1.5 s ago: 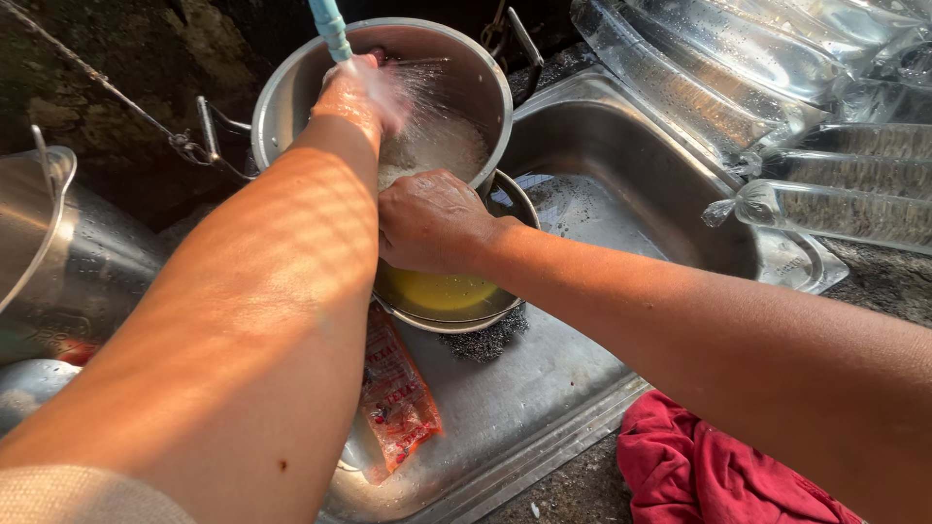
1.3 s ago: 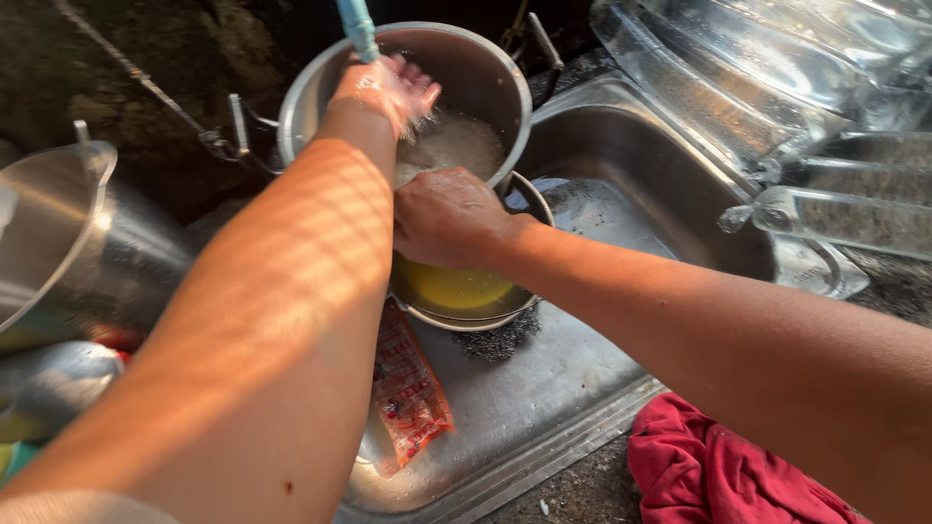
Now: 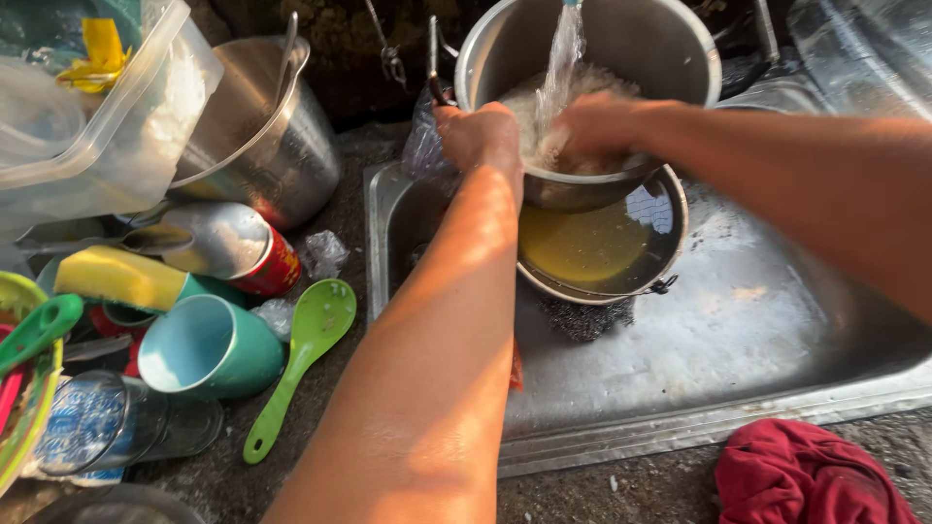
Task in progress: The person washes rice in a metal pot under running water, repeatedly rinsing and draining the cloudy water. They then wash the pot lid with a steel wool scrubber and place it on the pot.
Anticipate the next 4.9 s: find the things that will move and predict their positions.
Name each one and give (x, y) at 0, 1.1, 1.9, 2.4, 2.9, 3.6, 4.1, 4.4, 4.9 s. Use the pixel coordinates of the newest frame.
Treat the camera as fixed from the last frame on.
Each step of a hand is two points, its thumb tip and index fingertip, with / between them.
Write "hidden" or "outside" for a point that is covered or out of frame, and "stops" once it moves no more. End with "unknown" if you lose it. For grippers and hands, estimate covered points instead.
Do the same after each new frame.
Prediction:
left hand: (482, 120)/(441, 104) (487, 123)/(438, 107) (475, 127)/(428, 105) (476, 117)/(427, 103) (479, 112)/(438, 99) (474, 113)/(426, 94) (476, 112)/(434, 96) (482, 112)/(442, 100) (473, 109)/(425, 92)
right hand: (566, 153)/(562, 140) (505, 141)/(506, 120) (568, 101)/(606, 91) (492, 175)/(489, 161) (564, 165)/(555, 161) (543, 181)/(514, 155) (541, 86)/(576, 78) (497, 151)/(495, 127) (556, 117)/(594, 100)

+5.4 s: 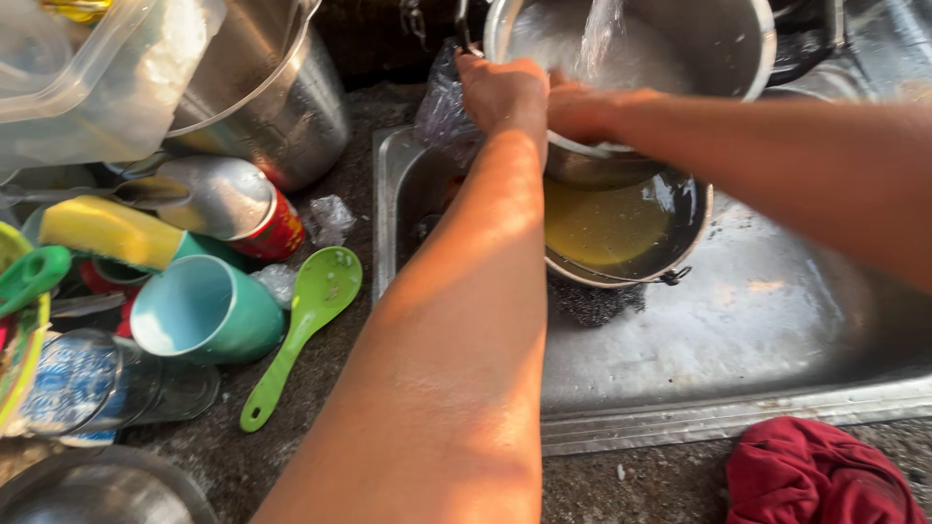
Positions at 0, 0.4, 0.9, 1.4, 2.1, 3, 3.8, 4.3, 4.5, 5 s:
left hand: (511, 72)/(463, 50) (502, 76)/(461, 60) (498, 73)/(457, 54) (505, 72)/(456, 54) (505, 74)/(462, 57) (505, 83)/(465, 71) (505, 73)/(461, 65) (505, 69)/(461, 68) (500, 73)/(456, 62) (498, 81)/(449, 65)
right hand: (519, 133)/(535, 112) (584, 134)/(603, 126) (549, 59)/(567, 72) (568, 162)/(548, 151) (541, 143)/(540, 119) (562, 127)/(580, 132) (532, 91)/(559, 80) (554, 106)/(564, 119) (577, 42)/(574, 47) (571, 166)/(557, 147)

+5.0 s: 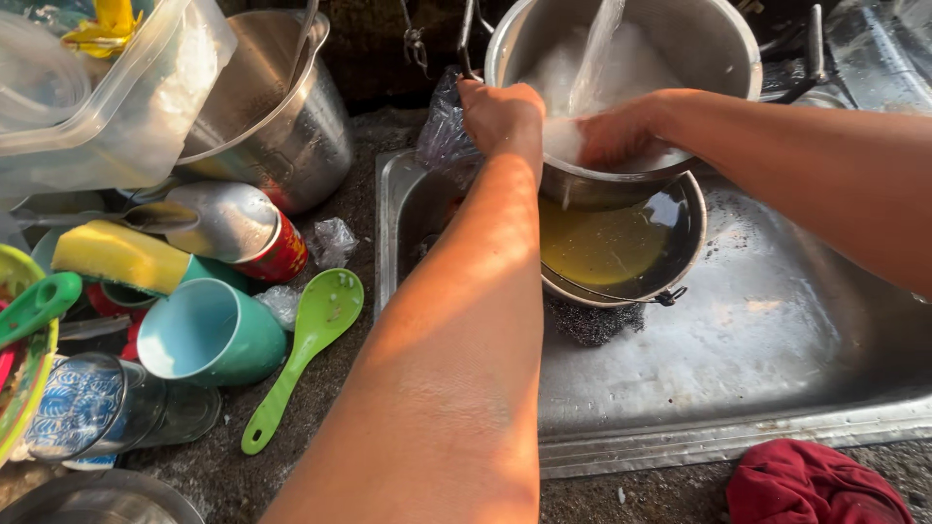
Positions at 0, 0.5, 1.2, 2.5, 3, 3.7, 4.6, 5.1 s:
metal rice pot with black handles: (623, 84) (627, 76) (623, 74) (626, 81) (619, 86) (622, 83) (603, 93) (611, 92)
left hand: (507, 98)/(459, 83) (514, 87)/(468, 91) (512, 92)/(476, 83) (508, 92)/(460, 81) (512, 95)/(473, 84) (512, 95)/(466, 80) (495, 134)/(497, 119) (514, 95)/(495, 68)
right hand: (579, 181)/(565, 162) (580, 68)/(602, 76) (573, 102)/(580, 116) (548, 151)/(550, 152) (597, 28)/(588, 25) (652, 11)/(645, 46) outside outside

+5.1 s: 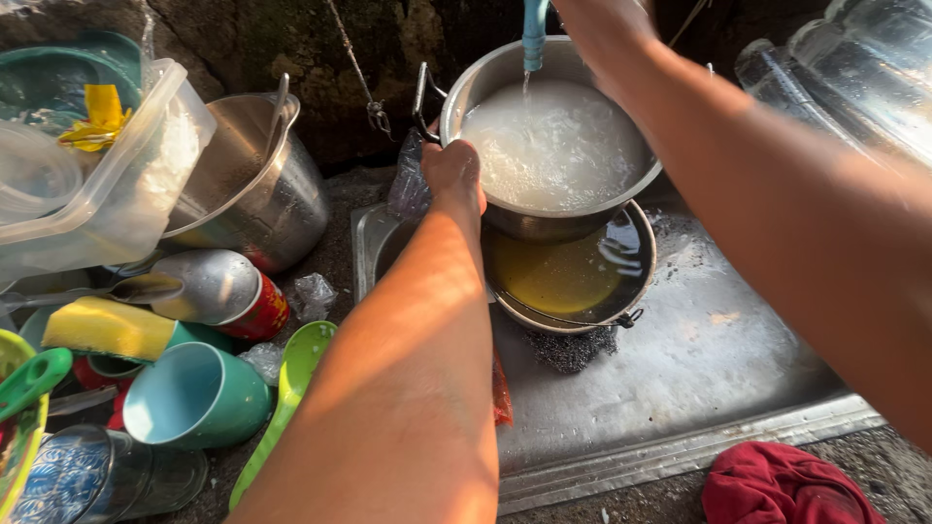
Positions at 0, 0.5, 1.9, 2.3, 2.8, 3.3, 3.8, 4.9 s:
metal rice pot with black handles: (553, 137) (584, 142) (661, 245) (663, 244) (664, 246) (660, 245) (670, 243) (676, 240)
left hand: (468, 148)/(449, 126) (495, 168)/(476, 114) (581, 275)/(577, 175) (587, 279)/(582, 164) (588, 279)/(592, 158) (604, 278)/(616, 151) (639, 280)/(666, 141) (661, 287)/(721, 132)
right hand: outside (786, 123)/(701, 134) (810, 255)/(807, 265) (799, 251)/(799, 265) (808, 272)/(785, 269) (780, 278)/(770, 289) (772, 286)/(771, 288) (751, 299)/(760, 304)

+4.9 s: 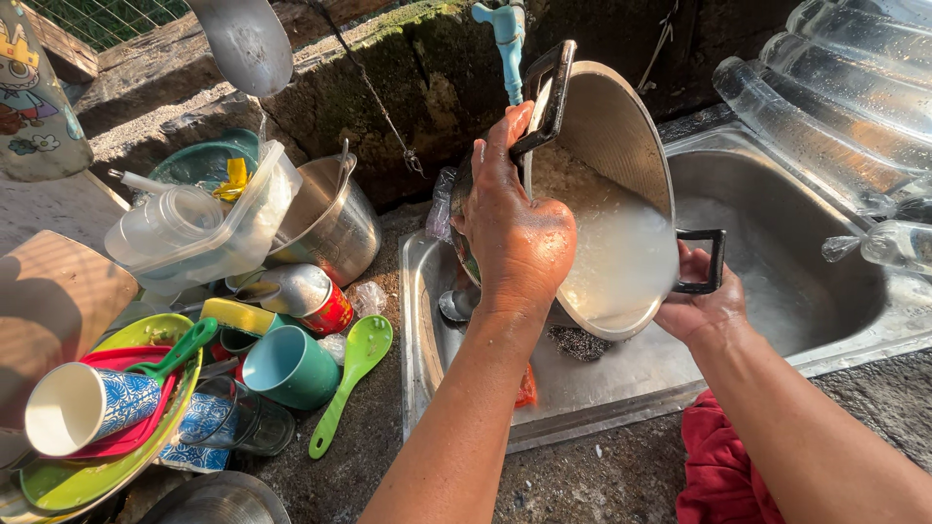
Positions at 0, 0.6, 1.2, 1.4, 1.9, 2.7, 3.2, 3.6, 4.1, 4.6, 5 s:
metal rice pot with black handles: (588, 201) (588, 201) (590, 200) (590, 199) (589, 199) (588, 197) (567, 196) (541, 191) (536, 168) (539, 163) (528, 154)
left hand: (534, 209)/(523, 113) (540, 209)/(531, 104) (541, 203)/(538, 101) (545, 199)/(543, 97) (546, 205)/(547, 102) (554, 203)/(563, 96) (502, 193)/(488, 119) (462, 204)/(446, 162) (470, 188)/(451, 158) (473, 188)/(452, 165) (473, 153)/(422, 151)
right hand: (699, 256)/(701, 257) (688, 261)/(687, 260) (682, 261)/(681, 260) (681, 260)/(673, 258) (680, 261)/(670, 258) (673, 264)/(664, 260) (689, 235)/(676, 231) (679, 158)/(678, 165) (652, 99)/(636, 107) (606, 185)/(605, 199) (566, 183)/(561, 186)

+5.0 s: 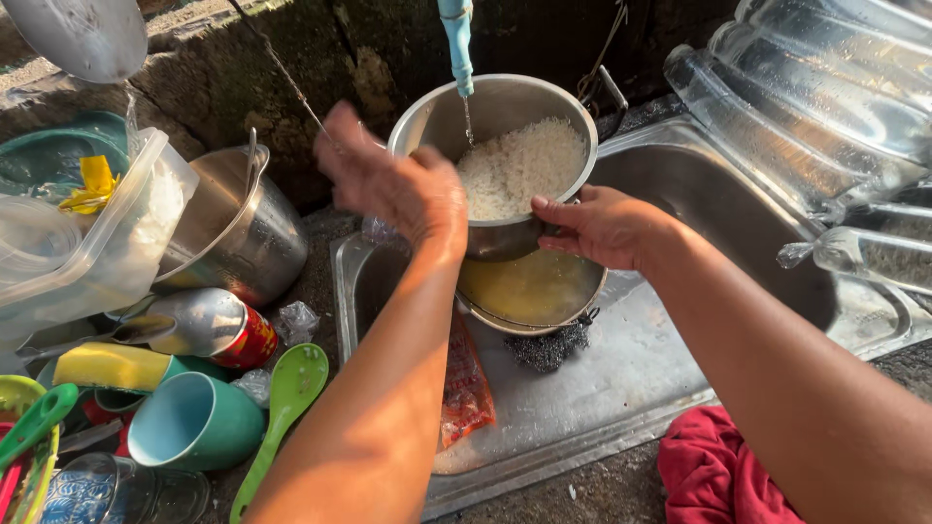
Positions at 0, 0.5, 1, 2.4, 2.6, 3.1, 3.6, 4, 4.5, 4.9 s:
left hand: (425, 156)/(361, 152) (360, 37)/(430, 4) (372, 46)/(412, 16) (461, 203)/(476, 202) (440, 196)/(477, 208) (432, 194)/(473, 206) (428, 193)/(469, 208) (431, 192)/(466, 213) (424, 196)/(465, 208) (433, 187)/(468, 211)
right hand: (540, 200)/(531, 201) (538, 199)/(540, 197) (539, 203)/(541, 197) (645, 178)/(643, 159) (530, 193)/(524, 178) (466, 233)/(449, 208) (543, 173)/(533, 160) (477, 241)/(483, 241) (498, 197)/(490, 187) (439, 203)/(448, 191)

